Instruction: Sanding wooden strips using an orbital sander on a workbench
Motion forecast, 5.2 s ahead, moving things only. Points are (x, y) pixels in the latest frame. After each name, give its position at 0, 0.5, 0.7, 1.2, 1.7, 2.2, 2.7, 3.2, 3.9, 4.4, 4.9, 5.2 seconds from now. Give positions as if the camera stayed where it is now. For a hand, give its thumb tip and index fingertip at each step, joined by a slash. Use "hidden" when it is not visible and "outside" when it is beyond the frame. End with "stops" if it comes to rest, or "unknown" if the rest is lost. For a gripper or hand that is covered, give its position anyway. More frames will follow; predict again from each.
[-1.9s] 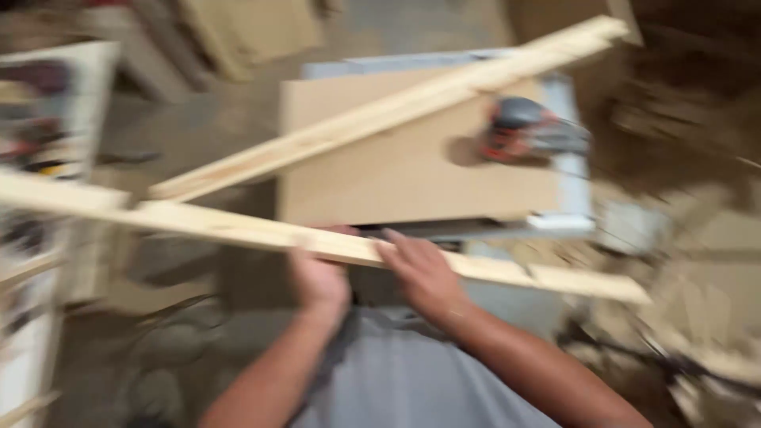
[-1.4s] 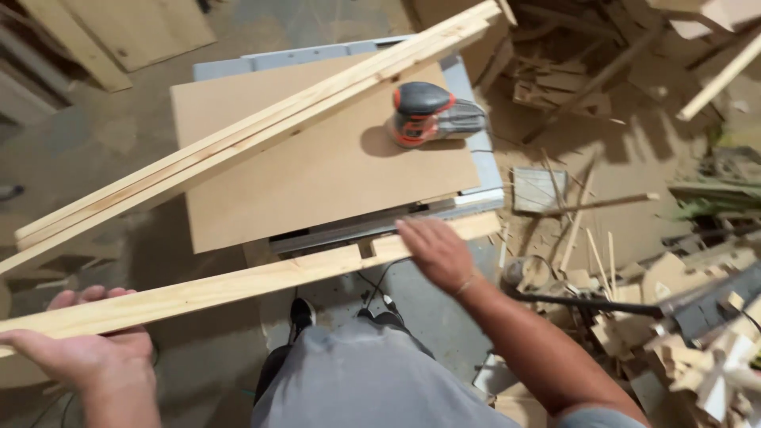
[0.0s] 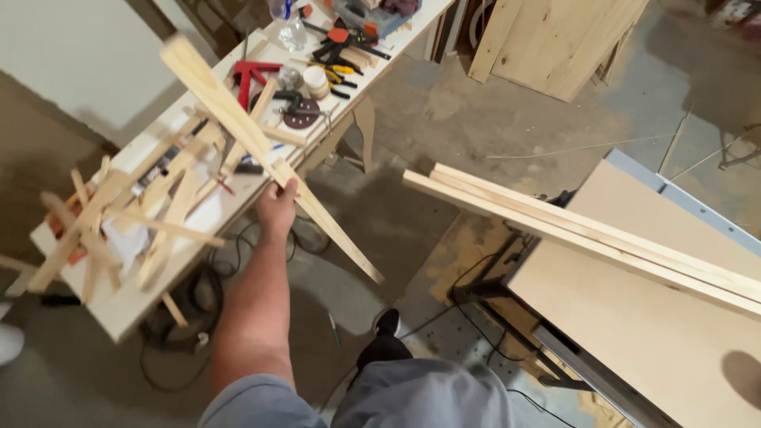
notched wooden strip: (291, 185) (291, 172) (269, 167) (403, 251) stops
orange and black orbital sander: outside outside outside outside outside outside outside outside outside outside (720, 346) (678, 321)
long pine strip: (630, 260) (630, 260) (630, 260) (630, 260) (619, 271) (641, 291) (628, 338) (602, 315) (585, 308) (581, 311) (583, 312) (578, 307)
left hand: (295, 183)/(288, 181) (273, 145)/(276, 151) (257, 152)/(260, 149) (420, 223)/(412, 202) (637, 285)/(659, 258) (659, 285)/(664, 277) (620, 305)/(618, 294) (621, 307)/(622, 294) (625, 315)/(621, 296) (616, 310)/(617, 292) (613, 304)/(613, 292) (614, 291)/(611, 290)

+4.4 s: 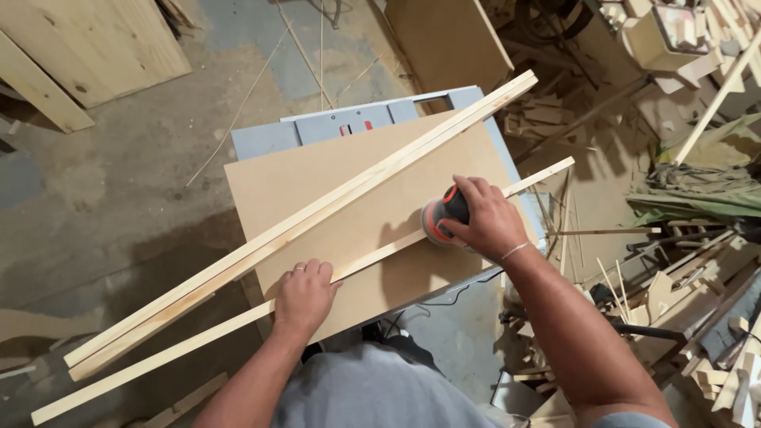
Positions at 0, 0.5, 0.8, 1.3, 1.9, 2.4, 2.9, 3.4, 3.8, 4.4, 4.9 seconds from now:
orange and black orbital sander: (448, 216) (406, 229) (373, 245) (406, 225) (502, 185) (539, 176) (510, 184) (563, 168) stops
long pine strip: (341, 273) (341, 271) (336, 273) (346, 270) (372, 258) (391, 251) (394, 247) (388, 254) (387, 255) (389, 254) (394, 243)
left hand: (338, 288)/(324, 280) (334, 284)/(322, 280) (323, 278)/(322, 277) (330, 283)/(319, 281) (336, 287)/(318, 284) (343, 280)/(320, 284) stops
right hand: (447, 228)/(454, 180) (395, 240)/(405, 199) (360, 264)/(367, 218) (403, 244)/(406, 196) (515, 186)/(525, 146) (563, 171)/(571, 136) (540, 174)/(550, 139) (593, 156)/(603, 124) stops

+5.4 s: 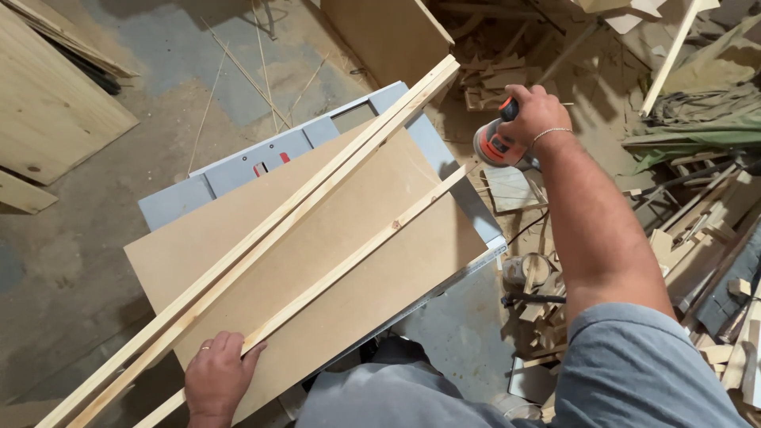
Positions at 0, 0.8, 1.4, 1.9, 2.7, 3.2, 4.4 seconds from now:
orange and black orbital sander: (501, 137) (485, 142) (457, 176) (430, 219) (329, 281) (347, 264) (473, 172)
long pine strip: (312, 292) (308, 297) (302, 305) (289, 312) (290, 310) (296, 307) (302, 309)
right hand: (507, 127)/(507, 92) (490, 137)/(488, 98) (459, 167)/(457, 126) (432, 218)/(434, 172) (328, 294)/(323, 240) (335, 271)/(338, 224) (474, 174)/(478, 126)

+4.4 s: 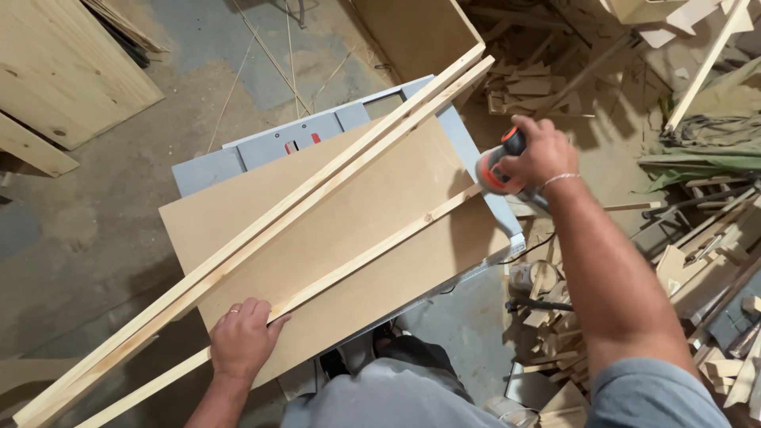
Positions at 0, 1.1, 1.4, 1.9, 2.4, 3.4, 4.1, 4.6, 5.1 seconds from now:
orange and black orbital sander: (505, 164) (324, 269) (300, 297) (328, 274) (328, 272) (337, 268) (300, 296) (313, 292) (386, 260)
long pine strip: (323, 285) (294, 295) (292, 294) (286, 302) (283, 305) (287, 301) (289, 297) (379, 263) (374, 269)
long pine strip: (285, 219) (285, 219) (285, 219) (285, 219) (277, 222) (279, 239) stops
long pine strip: (278, 209) (278, 209) (278, 209) (278, 209) (270, 212) (272, 228) stops
left hand: (289, 317)/(262, 321) (278, 316)/(263, 318) (266, 312)/(265, 312) (282, 324)/(262, 321) (244, 271)/(215, 251) (249, 320)/(225, 306) (222, 354)/(188, 362) (296, 308)/(289, 310) (189, 373)/(158, 361)
right hand: (508, 166)/(515, 120) (327, 283)/(312, 235) (301, 312)/(286, 262) (333, 291)/(321, 238) (331, 290)/(321, 236) (341, 285)/(327, 231) (310, 311)/(289, 262) (319, 308)/(303, 257) (386, 277)/(379, 222)

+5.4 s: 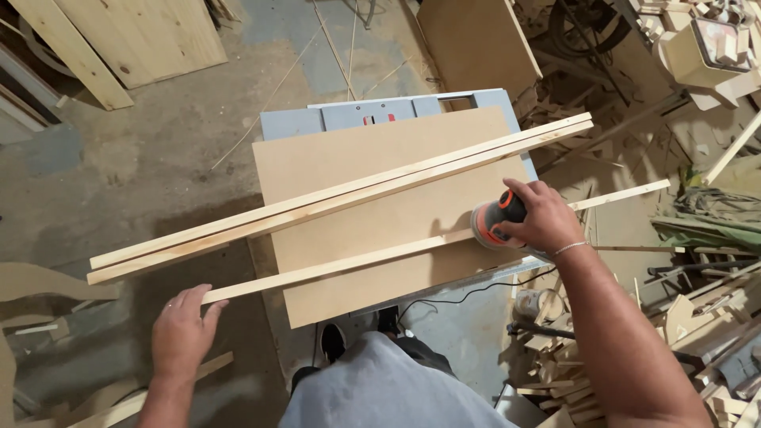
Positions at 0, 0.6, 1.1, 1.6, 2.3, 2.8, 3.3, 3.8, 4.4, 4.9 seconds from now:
orange and black orbital sander: (499, 220) (482, 224) (457, 228) (437, 235) (354, 262) (299, 281) (289, 284) (338, 248) (439, 208) (420, 214)
long pine strip: (446, 239) (470, 233) (514, 218) (514, 216) (495, 211) (487, 210) (471, 200) (471, 191) (512, 176) (498, 187)
left hand: (223, 304)/(209, 288) (295, 288)/(282, 275) (343, 275)/(329, 265) (302, 289)/(293, 276) (300, 290)/(290, 279) (296, 289)/(291, 275) (290, 288)/(291, 274) (301, 290)/(293, 278) (302, 289)/(290, 278) (300, 286)/(289, 273)
right hand: (501, 231)/(507, 182) (484, 236)/(487, 188) (462, 242)/(461, 196) (444, 250)/(438, 202) (362, 278)/(345, 230) (309, 296)/(284, 251) (297, 300)/(271, 254) (344, 262)/(335, 210) (437, 214)/(445, 166) (423, 223)/(423, 176)

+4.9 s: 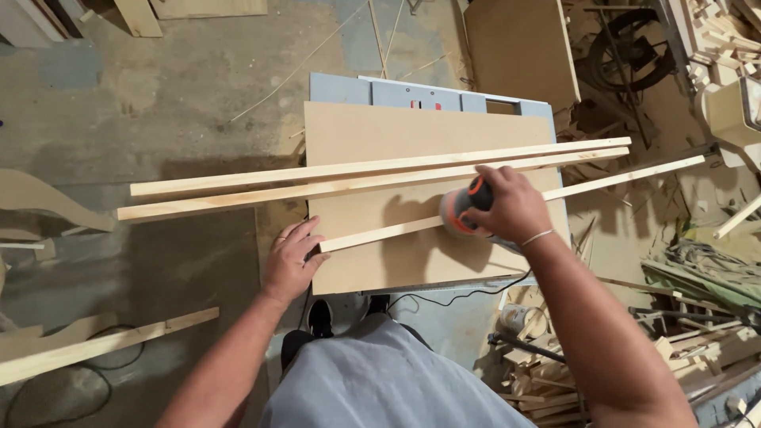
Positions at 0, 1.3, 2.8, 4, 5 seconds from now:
orange and black orbital sander: (468, 207) (343, 244) (470, 219) (497, 219) (475, 234)
long pine strip: (547, 196) (506, 202) (547, 217) (540, 232) (550, 233)
left hand: (332, 254)/(323, 239) (326, 257)/(327, 242) (376, 249)/(359, 240) stops
right hand: (471, 216)/(479, 170) (349, 261)/(339, 212) (467, 229)/(484, 185) (493, 231)/(509, 193) (472, 249)/(482, 209)

